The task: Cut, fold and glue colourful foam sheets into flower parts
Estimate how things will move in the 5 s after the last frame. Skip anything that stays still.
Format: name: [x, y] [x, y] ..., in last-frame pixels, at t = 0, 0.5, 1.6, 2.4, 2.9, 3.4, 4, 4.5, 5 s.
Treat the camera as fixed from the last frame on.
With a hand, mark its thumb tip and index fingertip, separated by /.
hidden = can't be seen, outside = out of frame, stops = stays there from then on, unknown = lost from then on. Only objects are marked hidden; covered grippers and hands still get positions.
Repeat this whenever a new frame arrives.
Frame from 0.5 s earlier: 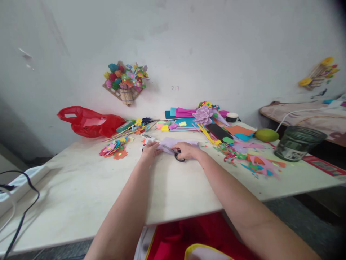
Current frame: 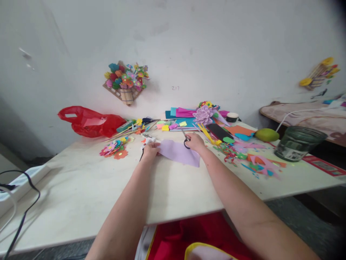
lavender foam sheet: [178, 152] hidden [168, 148] [170, 148] [169, 147] [169, 146] [171, 146] stops
black-handled scissors: [187, 139] [192, 141] [196, 142] stops
right hand: [187, 142]/[184, 136] [192, 142]/[190, 139] [170, 156]/[169, 148] [172, 152]/[173, 146] [170, 155]/[168, 156] [173, 153]/[171, 154] [176, 154]/[173, 154] [176, 143]/[176, 144] [179, 150]/[176, 152]

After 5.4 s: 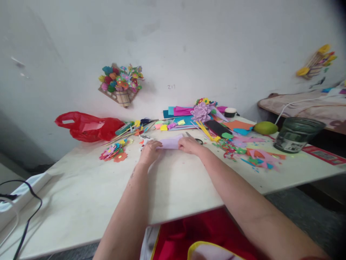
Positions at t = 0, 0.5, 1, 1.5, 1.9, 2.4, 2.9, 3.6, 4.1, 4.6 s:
left hand: [161, 149]/[163, 147] [161, 148]/[161, 147] [166, 153]/[163, 151] [161, 153]/[161, 153] [167, 153]/[166, 153] [168, 152]/[166, 153] [169, 151]/[167, 153] [169, 152]/[166, 153] [168, 152]/[166, 154] [167, 152]/[174, 148]

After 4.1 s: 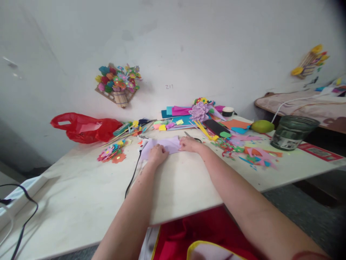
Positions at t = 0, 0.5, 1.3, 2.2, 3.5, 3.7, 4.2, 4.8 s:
left hand: [167, 152]/[165, 154] [166, 152]/[173, 148] [170, 156]/[176, 153] [176, 156]/[177, 152] [165, 154]/[165, 155] [166, 154]/[166, 155] [165, 154]/[164, 155] [165, 154]/[163, 156]

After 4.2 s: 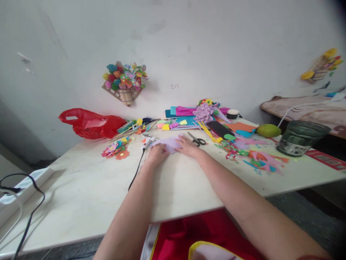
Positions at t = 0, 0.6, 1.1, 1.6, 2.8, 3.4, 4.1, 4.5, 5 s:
left hand: [168, 153]/[167, 154] [168, 153]/[166, 155] [167, 153]/[164, 156] [166, 154]/[163, 156] [165, 154]/[162, 155] [167, 152]/[158, 145] [165, 152]/[162, 145] [159, 152]/[156, 145] [174, 150]/[173, 144]

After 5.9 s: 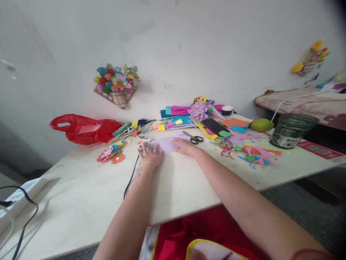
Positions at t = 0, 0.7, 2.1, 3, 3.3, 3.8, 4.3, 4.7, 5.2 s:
left hand: [163, 151]/[157, 145] [165, 151]/[165, 150] [165, 152]/[164, 152] [164, 150]/[163, 151] [163, 150]/[163, 151] [164, 151]/[162, 151] [161, 151]/[158, 153] [160, 152]/[157, 154] [158, 152]/[154, 154]
right hand: [174, 150]/[172, 142] [174, 148]/[174, 151] [173, 148]/[171, 150] [170, 148]/[173, 149] [169, 149]/[173, 148] [167, 149]/[173, 149] [165, 150]/[173, 149] stops

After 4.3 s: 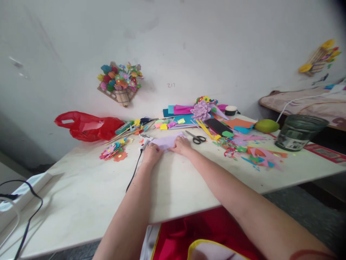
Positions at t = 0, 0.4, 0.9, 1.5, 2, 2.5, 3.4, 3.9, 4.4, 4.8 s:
left hand: [163, 150]/[160, 152] [162, 151]/[159, 152] [160, 150]/[156, 153] [159, 153]/[155, 155] [156, 153]/[154, 155] [156, 153]/[154, 153] [163, 150]/[160, 144] [155, 153]/[153, 146] [151, 151]/[153, 142] [149, 146]/[152, 140]

